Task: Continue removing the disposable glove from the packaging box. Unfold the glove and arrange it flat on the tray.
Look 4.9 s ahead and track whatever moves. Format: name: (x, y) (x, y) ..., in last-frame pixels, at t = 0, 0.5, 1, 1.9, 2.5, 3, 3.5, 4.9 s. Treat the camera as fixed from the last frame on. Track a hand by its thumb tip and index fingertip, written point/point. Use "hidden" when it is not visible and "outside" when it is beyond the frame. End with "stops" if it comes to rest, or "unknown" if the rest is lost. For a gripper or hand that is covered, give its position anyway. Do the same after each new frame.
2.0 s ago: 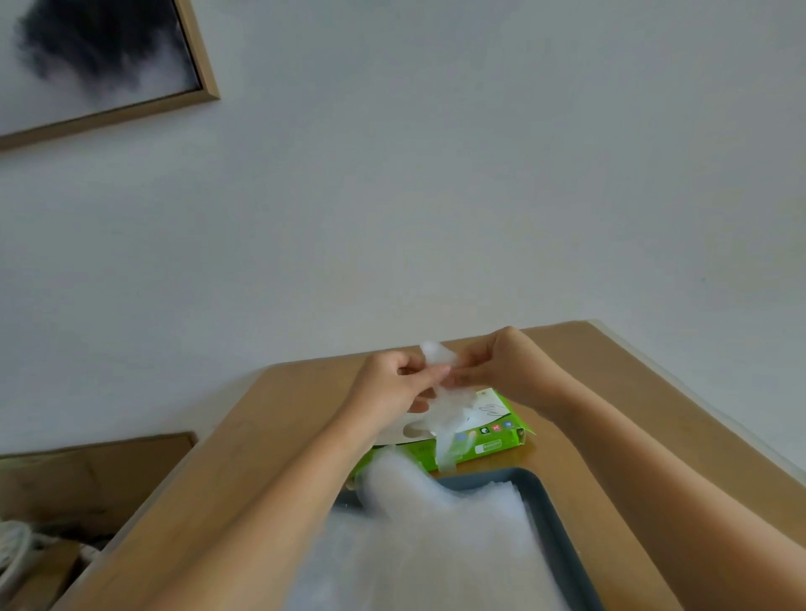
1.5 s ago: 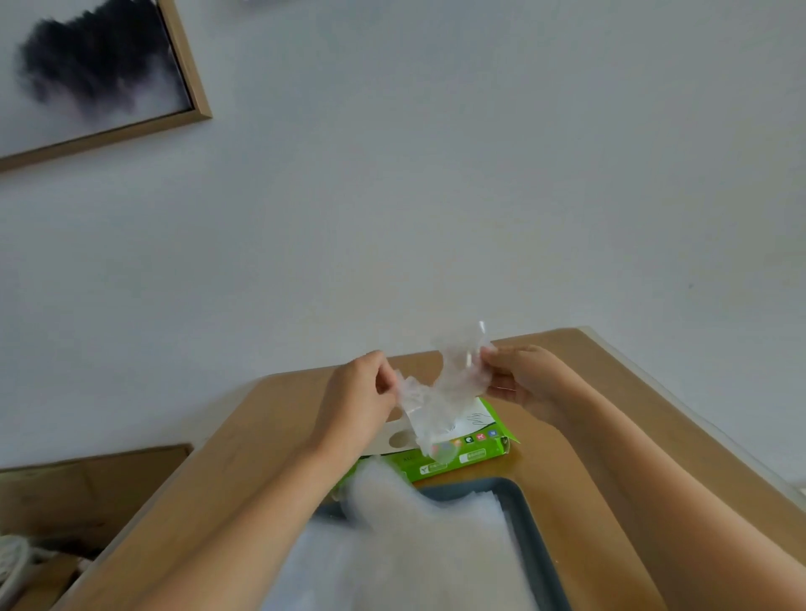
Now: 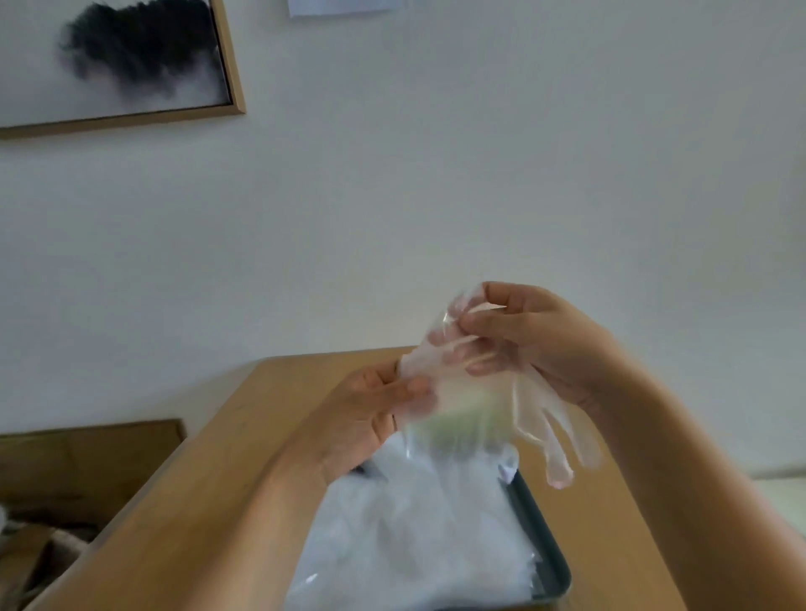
clear disposable plastic glove: (472, 391) (383, 456) (387, 461) (413, 524) (418, 527) (410, 537) stops
clear disposable plastic glove: hidden hidden hidden (422, 400) (422, 400) (422, 400) (422, 400) (491, 376)
left hand: (435, 396)/(448, 385) (349, 444)/(365, 437) (338, 477)/(325, 490) (402, 476)/(395, 473) (407, 572)/(381, 543) (401, 595)/(387, 486) (344, 508)/(356, 467) (398, 359)/(407, 382)
right hand: (456, 325)/(450, 319) (424, 396)/(403, 408) (438, 400)/(438, 408) (474, 497)/(460, 498) (428, 462)/(396, 462) (411, 581)/(378, 489) (435, 483)/(423, 451) (476, 304)/(490, 324)

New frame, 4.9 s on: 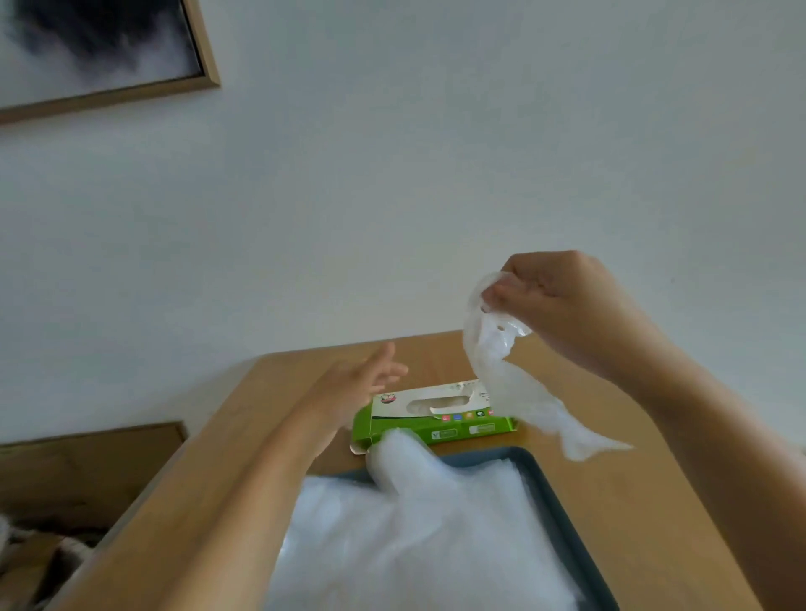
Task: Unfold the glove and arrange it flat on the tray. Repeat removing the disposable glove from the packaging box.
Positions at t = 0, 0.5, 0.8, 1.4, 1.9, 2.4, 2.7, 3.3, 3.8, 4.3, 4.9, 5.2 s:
clear disposable plastic glove: (516, 378) (522, 462) (414, 418) (374, 445) (394, 543) (429, 532) (439, 552) (436, 539) (419, 536) stops
left hand: (402, 356)/(415, 381) (480, 428)/(483, 395) (370, 387)/(398, 374) (299, 458)/(313, 441) (299, 578)/(299, 562) (450, 549)/(447, 482) (485, 554)/(443, 546) (408, 507)/(391, 527) (423, 565)/(392, 500) outside/(375, 504) (376, 415)/(370, 382) (398, 413)/(398, 378)
right hand: (493, 290)/(511, 314) (443, 353)/(471, 381) (412, 358)/(439, 315) (420, 456)/(390, 402) (467, 527)/(438, 481) (453, 541)/(430, 472) (488, 510)/(434, 462) (463, 544)/(429, 465) (517, 535)/(466, 460) outside/(433, 499) (454, 388)/(439, 388) (432, 414)/(422, 410)

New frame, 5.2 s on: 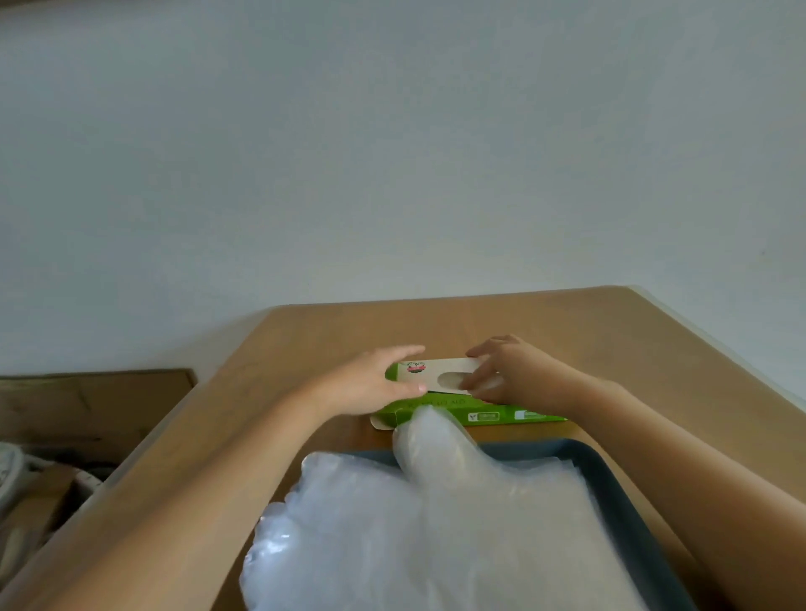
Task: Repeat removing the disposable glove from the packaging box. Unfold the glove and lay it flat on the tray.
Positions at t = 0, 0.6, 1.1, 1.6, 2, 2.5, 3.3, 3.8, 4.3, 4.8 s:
clear disposable plastic glove: hidden hidden hidden (486, 377) (495, 344) (500, 338) (514, 475) (487, 398) (389, 454) (382, 439)
left hand: (429, 386)/(429, 345) (432, 398)/(430, 362) (432, 400)/(431, 363) (432, 399)/(431, 363) (431, 398)/(430, 363) (479, 389)/(474, 292) (523, 414)/(475, 425) (446, 389)/(450, 382) (376, 400)/(366, 406) (325, 424)/(301, 475)
right hand: (469, 390)/(455, 383) (466, 384)/(461, 381) (469, 385)/(464, 381) (477, 355)/(475, 364) (534, 293)/(516, 309) (533, 249)/(512, 279) (485, 447)/(465, 307) (525, 306)/(524, 330) (406, 399)/(404, 343) (460, 418)/(431, 442)

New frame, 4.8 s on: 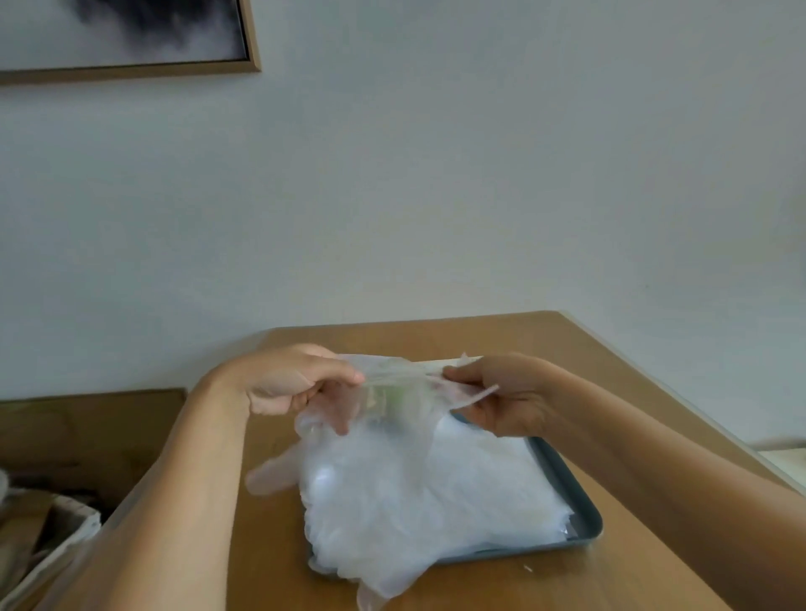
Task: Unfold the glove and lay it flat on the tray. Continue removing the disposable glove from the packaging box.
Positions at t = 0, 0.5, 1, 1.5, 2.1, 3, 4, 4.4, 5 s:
clear disposable plastic glove: (384, 409) (406, 454) (419, 488) (424, 492) (424, 492) (424, 492) (424, 492) (424, 492) hidden
clear disposable plastic glove: hidden hidden hidden hidden hidden (441, 380) (458, 363) (469, 320) (512, 470)
left hand: (360, 382)/(351, 407) (385, 407)/(374, 413) (350, 380)/(357, 370) (446, 468)/(438, 431) (393, 520)/(367, 437) (409, 387)/(424, 377) (404, 390)/(414, 376) (396, 373)/(405, 360) (470, 449)/(488, 434)
right hand: (442, 375)/(426, 387) (486, 423)/(479, 440) (489, 432)/(500, 450) (481, 420)/(474, 407) (499, 521)/(456, 441) (444, 371)/(444, 376) (475, 335)/(469, 342) (481, 269)/(478, 275) (506, 494)/(479, 446)

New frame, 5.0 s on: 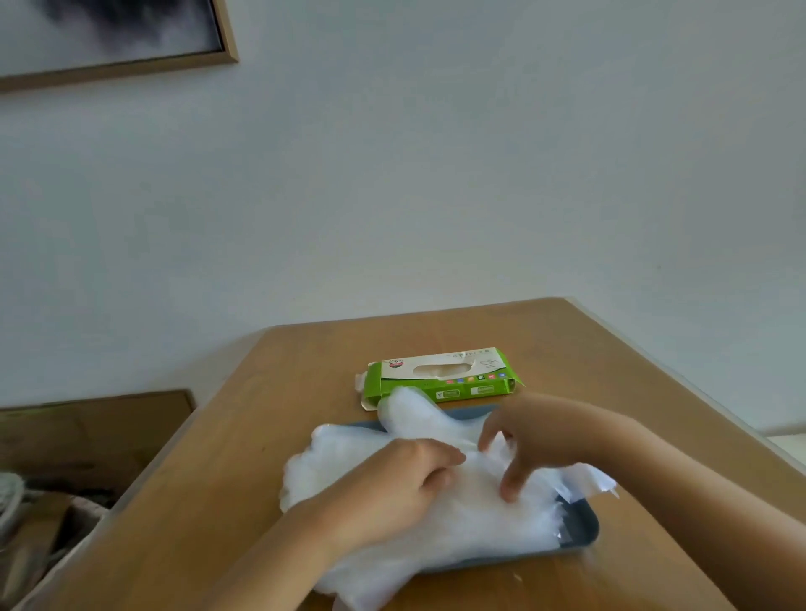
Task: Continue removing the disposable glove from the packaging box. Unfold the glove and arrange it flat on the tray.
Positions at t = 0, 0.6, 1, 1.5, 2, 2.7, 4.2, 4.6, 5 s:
clear disposable plastic glove: (504, 472) (496, 454) (487, 403) (466, 402) (427, 398) (424, 435) (461, 485) (426, 485) (426, 485)
left hand: (456, 452)/(478, 434) (423, 402)/(400, 372) (487, 403)/(483, 399) (457, 382)/(444, 369) (408, 333)/(424, 336) (379, 425)/(383, 430) (463, 449)/(460, 442) (464, 484)/(457, 431) (369, 518)/(365, 434)
right hand: (497, 497)/(472, 445) (474, 447)/(462, 426) (472, 361)/(457, 351) (444, 377)/(445, 322) (476, 405)/(475, 408) (493, 421)/(488, 427) (495, 460)/(536, 485) (463, 453)/(460, 427) (523, 543)/(456, 440)

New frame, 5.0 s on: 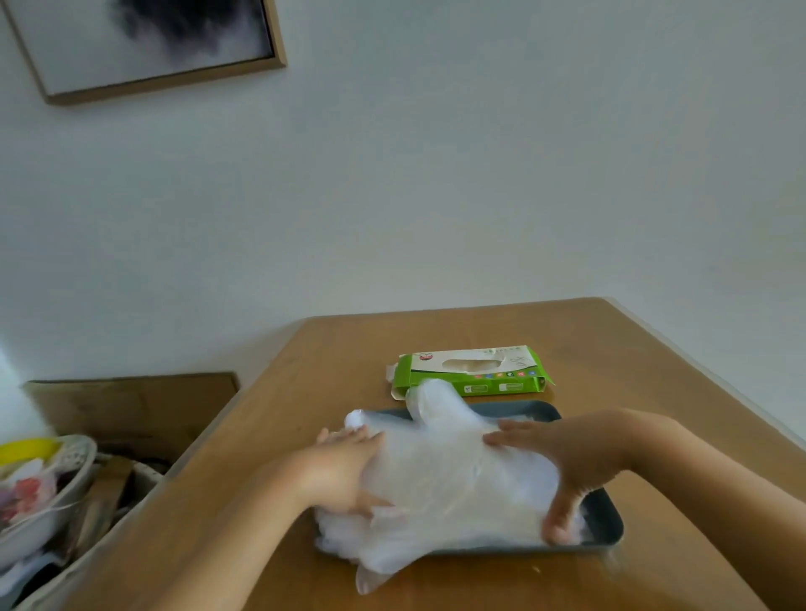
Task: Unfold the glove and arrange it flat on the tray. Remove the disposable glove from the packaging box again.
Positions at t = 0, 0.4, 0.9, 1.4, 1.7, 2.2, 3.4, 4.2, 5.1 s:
clear disposable plastic glove: hidden hidden hidden hidden hidden (465, 367) (491, 342) (490, 337) (520, 328)
left hand: (393, 499)/(392, 421) (425, 434)/(432, 411) (458, 492)/(472, 442) (438, 457)/(438, 381) (414, 370)/(419, 347) (408, 379)/(421, 362) (412, 380)/(423, 364) (450, 347)/(444, 293) (459, 329)/(457, 325)
right hand: (542, 536)/(481, 432) (486, 455)/(457, 431) (463, 427)/(426, 390) (455, 361)/(444, 362) (466, 373)/(461, 375) (473, 364)/(473, 369) (520, 323)/(511, 326) (490, 285)/(468, 296) (531, 295)/(519, 306)

